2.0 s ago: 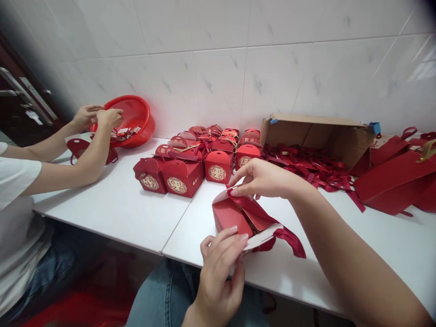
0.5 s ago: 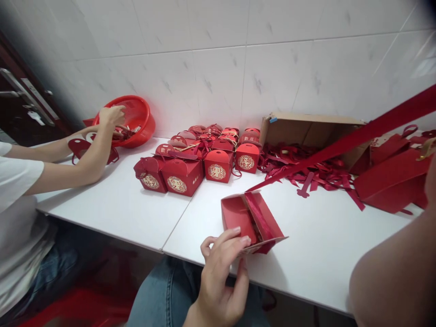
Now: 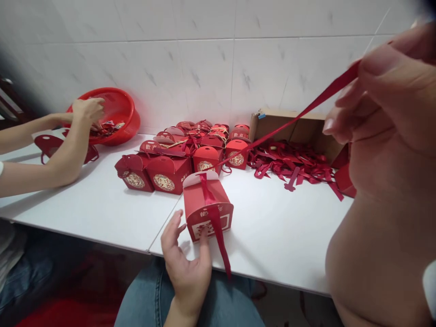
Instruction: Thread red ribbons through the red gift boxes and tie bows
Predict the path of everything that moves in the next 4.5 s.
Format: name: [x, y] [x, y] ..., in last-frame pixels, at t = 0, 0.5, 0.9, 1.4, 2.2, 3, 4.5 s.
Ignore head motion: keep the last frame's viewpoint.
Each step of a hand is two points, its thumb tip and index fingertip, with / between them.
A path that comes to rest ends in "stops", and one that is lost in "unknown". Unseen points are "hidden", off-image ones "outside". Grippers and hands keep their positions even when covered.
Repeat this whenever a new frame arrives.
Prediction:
small red gift box: [207, 207] [204, 206] [209, 206] [236, 199] [269, 178] [271, 162] [246, 166]
red satin ribbon: hidden [255, 141] [265, 137] [302, 138] [290, 159] [269, 145] [247, 150]
left hand: [204, 231]/[179, 218] [219, 248]/[220, 240] [201, 248]/[222, 245] [210, 147]/[211, 159] unknown

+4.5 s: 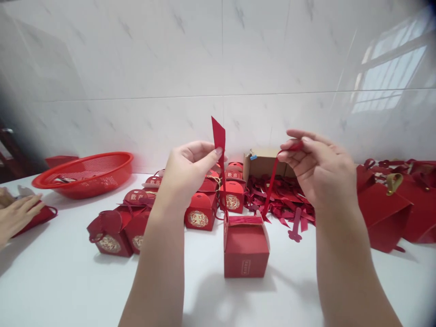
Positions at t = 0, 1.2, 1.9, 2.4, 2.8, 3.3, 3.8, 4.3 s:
small red gift box: [246, 248] [245, 244] [248, 245] [254, 255] [250, 238] [249, 234] stops
red satin ribbon: [245, 220] [248, 218] [248, 218] [255, 222] [251, 213] [236, 186] stops
left hand: [229, 150]/[225, 153] [232, 149]/[227, 148] [234, 148]/[227, 152] [226, 143]/[219, 145] [225, 144]/[220, 146] [256, 158]/[250, 159] [260, 162]/[252, 163] [253, 163]/[252, 172]
right hand: [304, 134]/[292, 136] [293, 140]/[300, 138] [302, 137]/[305, 133] [318, 134]/[323, 126] [317, 133]/[317, 127] [270, 147]/[265, 145] [259, 155]/[252, 151] [266, 151]/[250, 153]

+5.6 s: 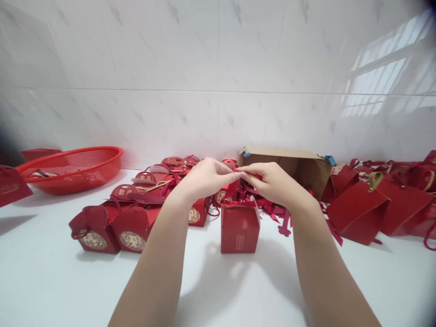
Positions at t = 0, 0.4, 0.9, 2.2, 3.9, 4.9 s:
red satin ribbon: [234, 188] [239, 181] [240, 200] [240, 202] [239, 208] [239, 210]
left hand: [243, 176]/[230, 191] [211, 190]/[211, 178] [182, 232]/[188, 212] [221, 208]/[223, 207] unknown
right hand: [242, 175]/[235, 180] [275, 170]/[266, 174] [287, 215]/[284, 226] [258, 201]/[258, 213] [259, 213]/[263, 231] [258, 221]/[265, 235]

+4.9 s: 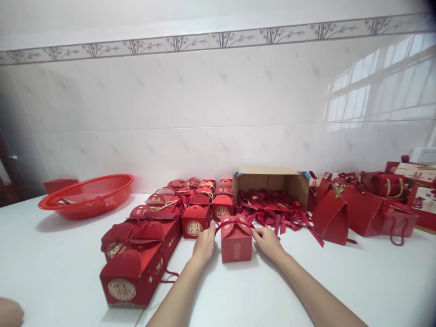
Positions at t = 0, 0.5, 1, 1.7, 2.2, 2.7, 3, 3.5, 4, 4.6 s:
right hand: [252, 229]/[259, 241] [253, 230]/[258, 243] [256, 223]/[258, 239] [248, 221]/[253, 231] [251, 222]/[258, 232] [252, 222]/[260, 231] [252, 223]/[261, 235] [255, 223]/[264, 234] [249, 230]/[244, 224] [249, 229]/[244, 227]

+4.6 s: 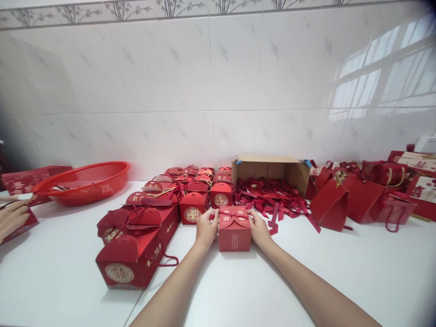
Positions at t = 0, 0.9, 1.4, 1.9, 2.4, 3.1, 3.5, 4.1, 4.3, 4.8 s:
red satin ribbon: [234, 215] [233, 218] [236, 215] [240, 217] [241, 198] [240, 195] [240, 197] [245, 212] [239, 210] [241, 205]
left hand: [219, 211]/[216, 222] [220, 211]/[214, 223] [204, 203]/[206, 207] [210, 191]/[218, 190] [233, 180]/[238, 175] [232, 167]/[235, 164] [236, 178]/[240, 169] [232, 222]/[226, 216] [238, 221]/[230, 211] [236, 209]/[237, 204]
right hand: [247, 217]/[242, 215] [249, 216]/[245, 219] [259, 205]/[256, 211] [266, 214]/[262, 209] [247, 190]/[245, 190] [248, 160]/[245, 164] [251, 160]/[248, 165] [238, 202]/[250, 196] [239, 228]/[242, 212] [237, 226]/[233, 212]

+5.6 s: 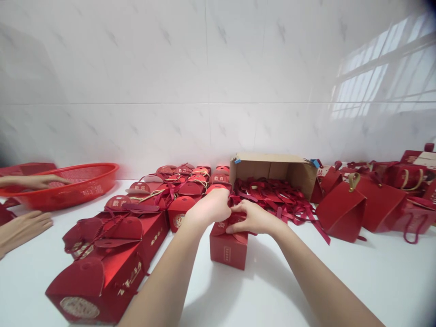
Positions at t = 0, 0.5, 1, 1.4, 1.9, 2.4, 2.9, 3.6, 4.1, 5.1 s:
small red gift box: [229, 242] [229, 243] [228, 245] [229, 243] [232, 242] [240, 241] [240, 242] [250, 277] [245, 261] [237, 216]
red satin ribbon: [233, 209] [232, 212] [236, 210] [230, 216] [235, 208] [239, 222] [243, 221] [249, 239] [247, 232] [240, 198]
left hand: [224, 213]/[226, 210] [223, 214]/[224, 213] [234, 216]/[232, 210] [216, 212]/[216, 208] [220, 211]/[217, 206] [223, 223]/[219, 214] [221, 170]/[219, 181] [235, 157]/[236, 158] [229, 159]/[230, 173] [202, 175]/[200, 184]
right hand: [228, 233]/[224, 218] [226, 238]/[225, 223] [228, 238]/[225, 224] [227, 241]/[224, 219] [242, 204]/[242, 190] [250, 207]/[266, 213] [266, 175]/[269, 184] [273, 164]/[267, 165] [276, 167]/[273, 176] [278, 174]/[282, 185]

